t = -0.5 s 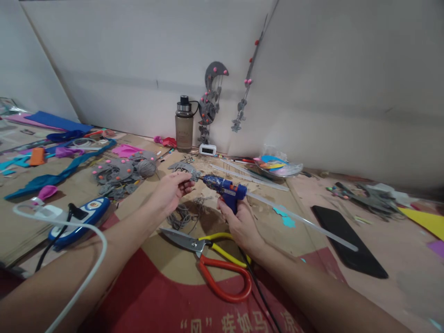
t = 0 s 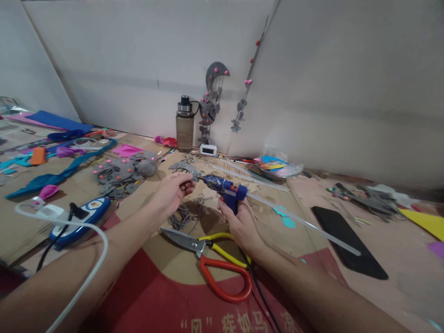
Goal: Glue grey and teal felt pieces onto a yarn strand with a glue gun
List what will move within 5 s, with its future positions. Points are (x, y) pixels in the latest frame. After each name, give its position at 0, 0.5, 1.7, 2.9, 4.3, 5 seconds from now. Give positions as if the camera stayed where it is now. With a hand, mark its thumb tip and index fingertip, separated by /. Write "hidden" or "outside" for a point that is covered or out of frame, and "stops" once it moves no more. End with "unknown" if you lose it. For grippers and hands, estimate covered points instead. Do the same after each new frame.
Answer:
small grey felt piece: (196, 176) (195, 174) (212, 183) (216, 184) (214, 188) (223, 185)
left hand: (193, 175)/(190, 176) (192, 173)/(190, 174) (208, 182)/(205, 183) (213, 184)/(209, 191) (208, 182)/(208, 179) (212, 188)/(206, 193)
right hand: (221, 201)/(220, 201) (221, 202)/(219, 202) (223, 186)/(221, 181) (220, 186)/(221, 192) (221, 188)/(223, 194) (229, 184)/(230, 190)

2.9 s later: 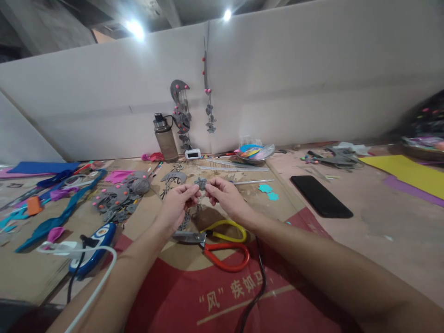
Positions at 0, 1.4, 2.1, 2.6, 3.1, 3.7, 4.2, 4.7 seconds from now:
left hand: (199, 185)/(198, 191) (195, 184)/(195, 182) (199, 188)/(197, 194) (206, 191)/(205, 193) (204, 189)/(200, 195) (203, 193)/(198, 197) (206, 191)/(195, 195) (206, 191)/(203, 195)
right hand: (205, 185)/(207, 189) (205, 186)/(210, 191) (213, 181)/(215, 186) (207, 186)/(210, 190) (205, 191)/(204, 190) (203, 194)/(207, 196) (210, 181)/(211, 188) (209, 184)/(211, 189)

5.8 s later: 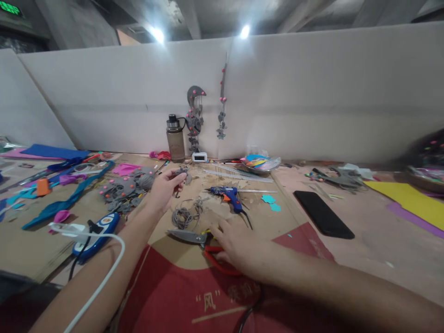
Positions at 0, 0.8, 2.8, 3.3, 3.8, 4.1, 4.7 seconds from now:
red and yellow scissors: (204, 241) (219, 193) hidden hidden (215, 196) (214, 195) (212, 200)
small grey felt piece: (182, 172) (184, 174) (183, 176) (186, 176) (184, 174) (176, 174) (169, 168)
left hand: (188, 175)/(184, 173) (188, 175)/(187, 175) (190, 178)/(187, 180) (192, 179)/(190, 182) (188, 176)/(186, 181) (177, 178)/(179, 170) (172, 169)/(169, 160)
right hand: (218, 258)/(212, 234) (214, 201)/(211, 188) unknown

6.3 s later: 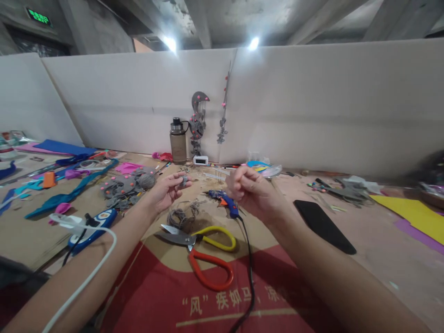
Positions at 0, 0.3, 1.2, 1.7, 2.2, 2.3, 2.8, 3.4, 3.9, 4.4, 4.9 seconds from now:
small grey felt piece: (184, 182) (189, 183) (198, 191) (196, 189) (166, 170) (166, 170) (164, 178) hidden hidden hidden hidden
left hand: (183, 181)/(184, 174) (189, 183)/(190, 178) (199, 195)/(200, 187) (193, 191)/(196, 183) (163, 174)/(166, 168) (163, 175)/(165, 169) (163, 178)/(164, 174) (173, 183)/(168, 188) (177, 191)/(171, 192) (173, 191)/(173, 193) (171, 179)/(167, 183)
right hand: (239, 176)/(238, 180) (221, 183)/(218, 177) (209, 199)/(204, 194) (207, 215)/(200, 209) (201, 225)/(194, 224) (201, 225)/(194, 225) (202, 226)/(195, 225) (198, 206)/(195, 207) unknown

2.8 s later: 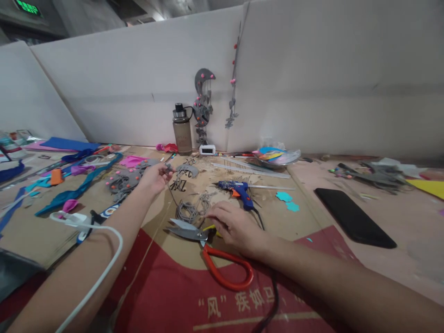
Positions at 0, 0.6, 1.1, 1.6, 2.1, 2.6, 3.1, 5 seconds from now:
small grey felt piece: (169, 169) hidden hidden hidden hidden (178, 178) (187, 178) hidden
grey felt crescent: (188, 168) (188, 168) (184, 169) (180, 169) (178, 167) (182, 165) (182, 165) hidden
left hand: (168, 169)/(168, 166) (179, 174)/(174, 180) (183, 183)/(178, 184) (179, 183)/(179, 185) (176, 171)/(173, 175) (179, 174)/(177, 168) (193, 183)/(193, 177) (176, 177)/(178, 176)
right hand: (214, 220)/(206, 219) (208, 198)/(205, 200) unknown

